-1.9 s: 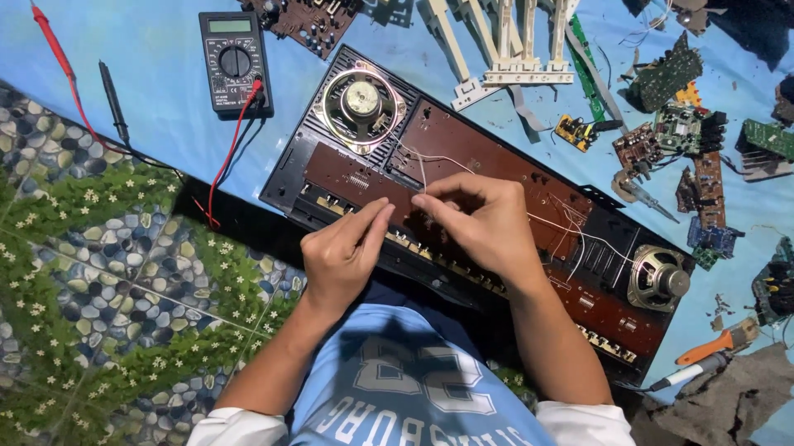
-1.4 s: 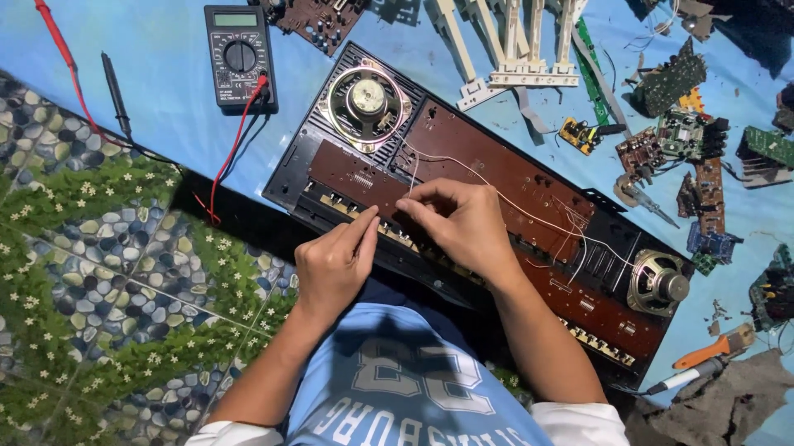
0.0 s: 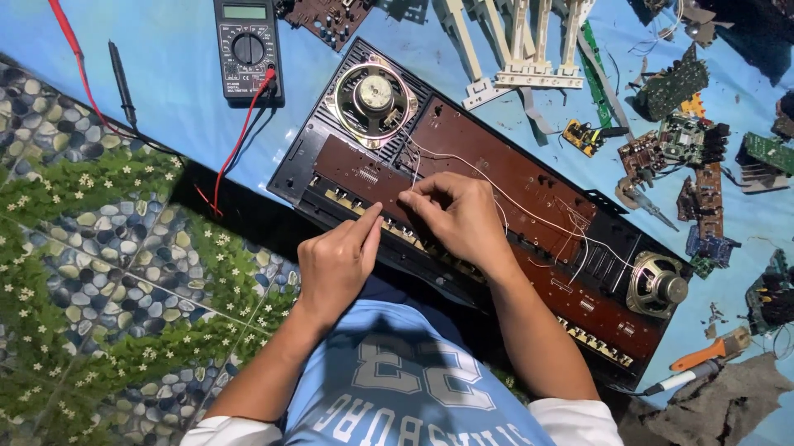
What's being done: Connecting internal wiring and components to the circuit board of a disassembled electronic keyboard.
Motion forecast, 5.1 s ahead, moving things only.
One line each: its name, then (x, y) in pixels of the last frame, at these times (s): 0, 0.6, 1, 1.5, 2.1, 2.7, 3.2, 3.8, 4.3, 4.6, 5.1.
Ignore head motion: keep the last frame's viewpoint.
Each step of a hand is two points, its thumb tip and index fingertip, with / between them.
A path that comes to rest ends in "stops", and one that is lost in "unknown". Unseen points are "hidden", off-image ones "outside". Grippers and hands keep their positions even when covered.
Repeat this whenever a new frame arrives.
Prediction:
short thin white wire: (416, 173) (415, 177) (411, 179) (428, 182) (418, 176) (432, 179) (431, 186) (446, 188) (440, 175) (435, 171) (433, 168)
left hand: (374, 218)/(380, 207) (375, 217)/(381, 207) (385, 219)/(390, 206) (389, 220)/(389, 207) (388, 223)/(387, 210) (409, 224)/(414, 207) (403, 219)/(407, 211) (394, 217)/(404, 214) (364, 202)/(374, 189) (361, 190)/(359, 171) (355, 198)/(362, 169)
right hand: (408, 201)/(409, 201) (405, 202)/(407, 202) (401, 204)/(403, 203) (402, 207)/(407, 207) (407, 201)/(409, 202) (419, 203)/(416, 205) (418, 213)/(417, 214) (410, 220)/(408, 209) (407, 199)/(406, 194) stops

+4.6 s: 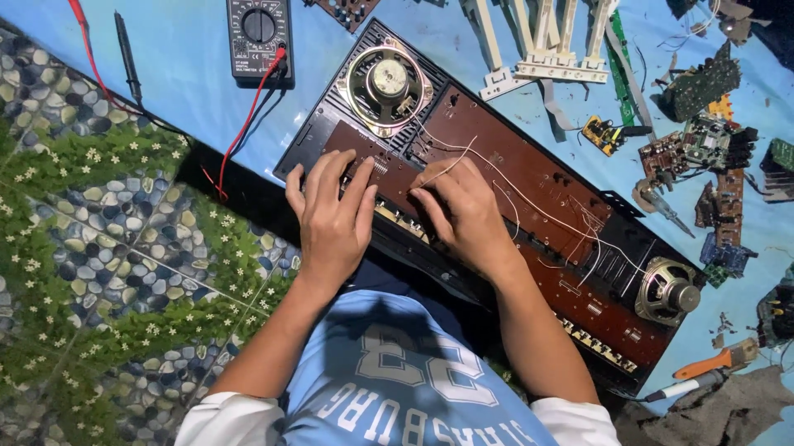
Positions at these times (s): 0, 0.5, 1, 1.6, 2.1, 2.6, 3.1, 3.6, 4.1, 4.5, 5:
short thin white wire: (452, 166) (449, 163) (447, 164) (448, 166) (449, 168) (449, 167) (453, 163) (450, 160) (453, 156) (453, 147) (460, 140)
left hand: (373, 181)/(373, 162) (366, 189)/(374, 159) (363, 191)/(374, 159) (362, 190)/(374, 158) (362, 189)/(374, 157) (363, 187)/(373, 154) (362, 184)/(372, 152) (360, 181)/(372, 148) stops
right hand: (414, 189)/(416, 185) (417, 188)/(417, 184) (414, 190)/(416, 184) (415, 189)/(416, 183) (414, 190)/(415, 183) (414, 187)/(415, 182) (416, 185)/(417, 179) (414, 183)/(415, 176) (414, 182)/(420, 175) (411, 184)/(421, 174) (415, 178)/(426, 166)

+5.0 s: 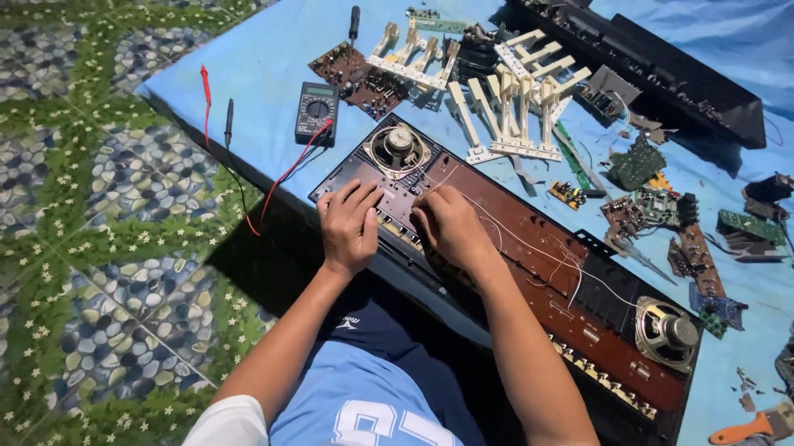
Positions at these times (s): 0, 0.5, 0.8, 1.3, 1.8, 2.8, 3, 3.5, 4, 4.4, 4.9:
short thin white wire: (440, 183) (429, 193) (444, 192) (443, 192) (442, 189) (443, 188) (441, 187) (444, 187) (432, 187) (433, 200) (440, 203)
left hand: (374, 206)/(385, 189) (375, 214)/(385, 196) (374, 215)/(384, 197) (375, 214)/(385, 196) (375, 212)/(387, 192) (375, 210)/(387, 190) (375, 210)/(387, 190) (375, 210)/(387, 190) (376, 209)/(384, 188) (405, 207)/(390, 170) (400, 211)/(389, 172)
right hand: (413, 212)/(420, 205) (418, 217)/(421, 212) (420, 216)/(426, 213) (417, 218)/(425, 214) (416, 218)/(426, 213) (417, 218)/(424, 212) (418, 220)/(424, 213) (419, 219)/(427, 211) (421, 216)/(425, 209) (434, 227)/(441, 222) (438, 230)/(442, 226)

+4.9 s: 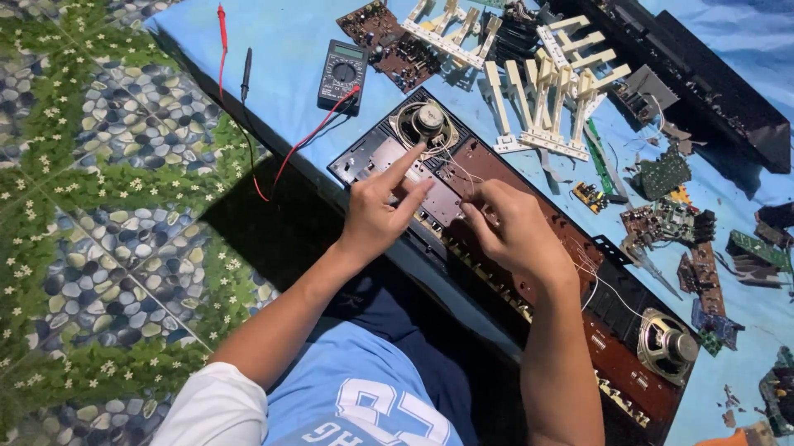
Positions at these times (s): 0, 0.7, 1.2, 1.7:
short thin white wire: (470, 183) (460, 224) (459, 224) (454, 236)
left hand: (430, 186)/(426, 144) (439, 201)/(436, 180) (445, 232)/(453, 198) (435, 230)/(446, 217)
right hand: (465, 210)/(469, 208) (466, 247)/(462, 238) (465, 249)/(457, 240) (464, 260)/(469, 261)

